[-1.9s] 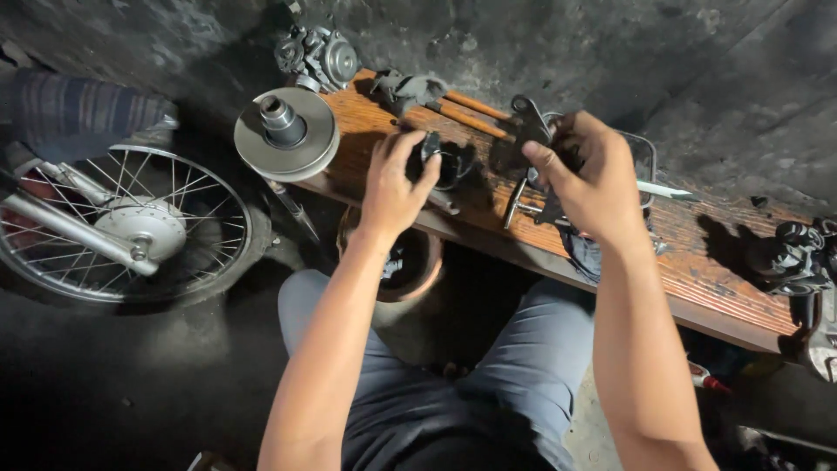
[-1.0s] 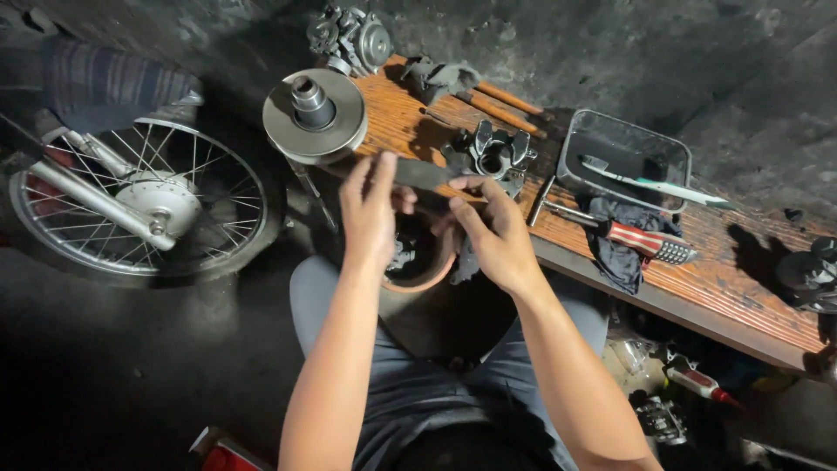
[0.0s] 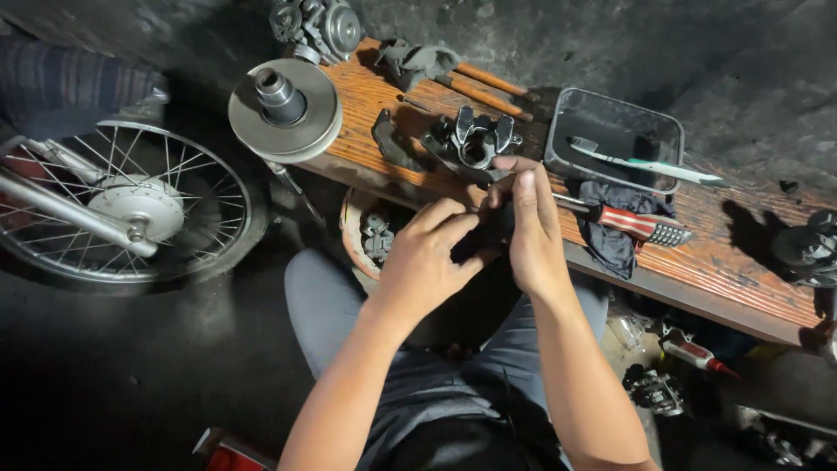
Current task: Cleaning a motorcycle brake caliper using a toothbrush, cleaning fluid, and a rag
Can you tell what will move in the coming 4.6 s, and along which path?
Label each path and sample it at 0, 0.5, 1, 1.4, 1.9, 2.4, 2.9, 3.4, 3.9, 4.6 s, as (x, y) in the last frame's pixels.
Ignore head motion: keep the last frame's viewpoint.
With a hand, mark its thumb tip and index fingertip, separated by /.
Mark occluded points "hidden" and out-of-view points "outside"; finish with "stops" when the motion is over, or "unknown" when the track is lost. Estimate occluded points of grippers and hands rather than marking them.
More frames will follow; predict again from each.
short oval brake pad: (487, 230) (466, 185) (484, 160) (483, 150) (476, 150) (473, 150) (482, 150) (487, 145) stops
thin metal pad pin: (417, 105) (417, 105) (417, 105) (417, 105) (417, 105) (417, 105) (417, 105) hidden hidden (531, 186)
left hand: (486, 250)/(482, 222) (473, 206)/(460, 205) (430, 115)/(441, 97) (430, 124)/(446, 108) (428, 127)/(447, 111) (441, 133)/(449, 111) (470, 156)/(449, 109) (408, 100)/(421, 87) (415, 103)/(424, 106) (533, 193)/(535, 180)
right hand: (528, 174)/(497, 162) (500, 209)/(491, 223) (529, 158)/(520, 182) (533, 156)/(522, 174) (522, 149)/(515, 169) (515, 152)/(524, 157) (521, 158)/(523, 153) (533, 178)/(524, 170) (527, 184)/(526, 177) (517, 203)/(520, 191)

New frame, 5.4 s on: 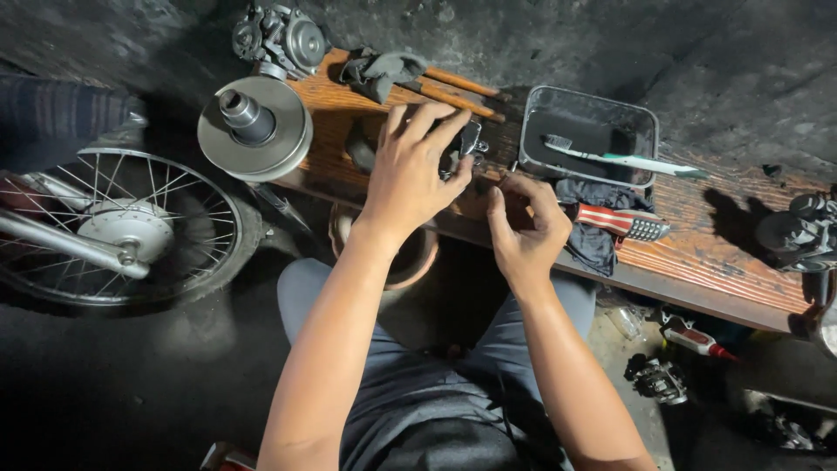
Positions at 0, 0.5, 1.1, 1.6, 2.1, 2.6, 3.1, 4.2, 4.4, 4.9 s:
black brake caliper: (455, 147) (437, 141) (441, 153) (452, 151) (452, 162) (435, 162) stops
long curved brake pad: (360, 148) (360, 148) (360, 148) (360, 148) (360, 148) (351, 146) (357, 140) (376, 150) (383, 153) (405, 178)
thin metal pad pin: (489, 181) (466, 178) (468, 178) (471, 177) hidden hidden hidden hidden hidden hidden
left hand: (470, 159)/(472, 118) (450, 149)/(453, 118) (455, 162)/(462, 129) (458, 162)/(468, 132) (463, 174)/(464, 128) (376, 144)/(353, 131) (372, 150)/(352, 140) (387, 163)/(397, 153) (393, 179)/(408, 160) (416, 204)/(421, 186)
right hand: (495, 186)/(502, 185) (467, 187)/(470, 184) (463, 187)/(464, 183) (467, 184)/(471, 182) (463, 201)/(479, 166) (480, 191)/(481, 180) (478, 193)/(478, 182) (475, 199)/(478, 184) stops

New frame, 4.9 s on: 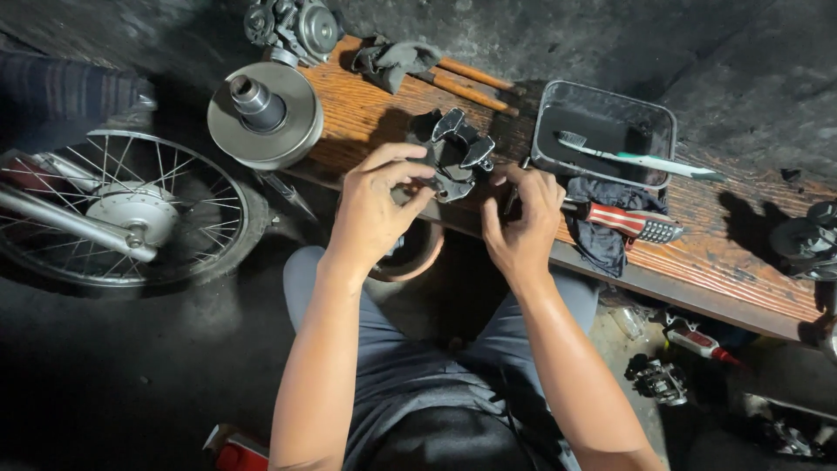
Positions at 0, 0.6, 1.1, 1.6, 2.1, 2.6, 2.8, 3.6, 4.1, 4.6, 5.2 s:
long curved brake pad: (426, 167) (431, 166) (434, 168) (439, 169) (450, 171) hidden hidden hidden hidden hidden hidden
left hand: (430, 195)/(436, 176) (435, 189)/(439, 176) (441, 192)/(424, 154) (463, 200)/(425, 130) (477, 192)/(473, 118) (483, 181)/(479, 141) (484, 180)/(481, 137) (486, 179)/(483, 140) (476, 171)/(463, 115) (436, 165)/(440, 118) (440, 169)/(450, 123)
right hand: (487, 194)/(494, 177) (491, 196)/(492, 168) (485, 195)/(490, 172) (482, 193)/(490, 172) (481, 193)/(489, 178) (479, 193)/(490, 192) (479, 189)/(488, 190) (484, 188)/(494, 190) (483, 183)/(491, 174) (462, 176)/(470, 160) (466, 182)/(473, 172)

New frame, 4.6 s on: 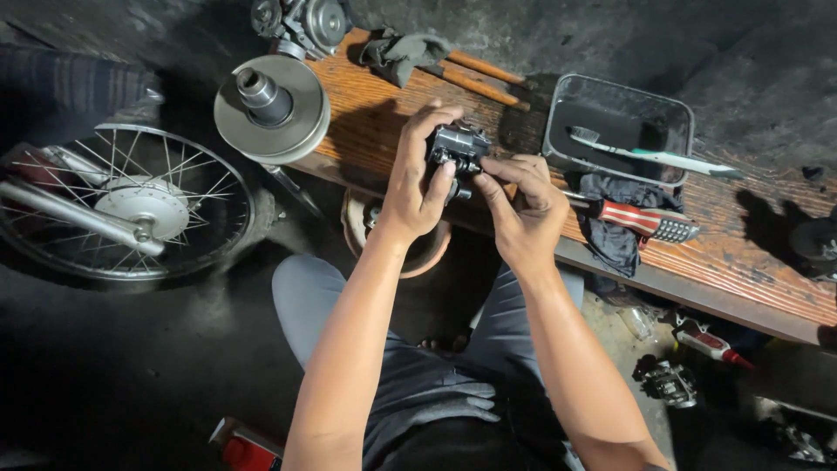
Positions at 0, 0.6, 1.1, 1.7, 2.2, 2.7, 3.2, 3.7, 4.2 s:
left hand: (449, 163)/(454, 115) (453, 168)/(465, 121) (452, 174)/(461, 129) (451, 175)/(459, 128) (457, 185)/(464, 141) stops
right hand: (475, 175)/(483, 159) (478, 181)/(486, 171) (475, 183)/(480, 175) (473, 187)/(481, 175) (475, 195)/(486, 184) (476, 194)/(486, 184) (476, 192)/(485, 183) (474, 192)/(482, 181) (471, 194)/(480, 191)

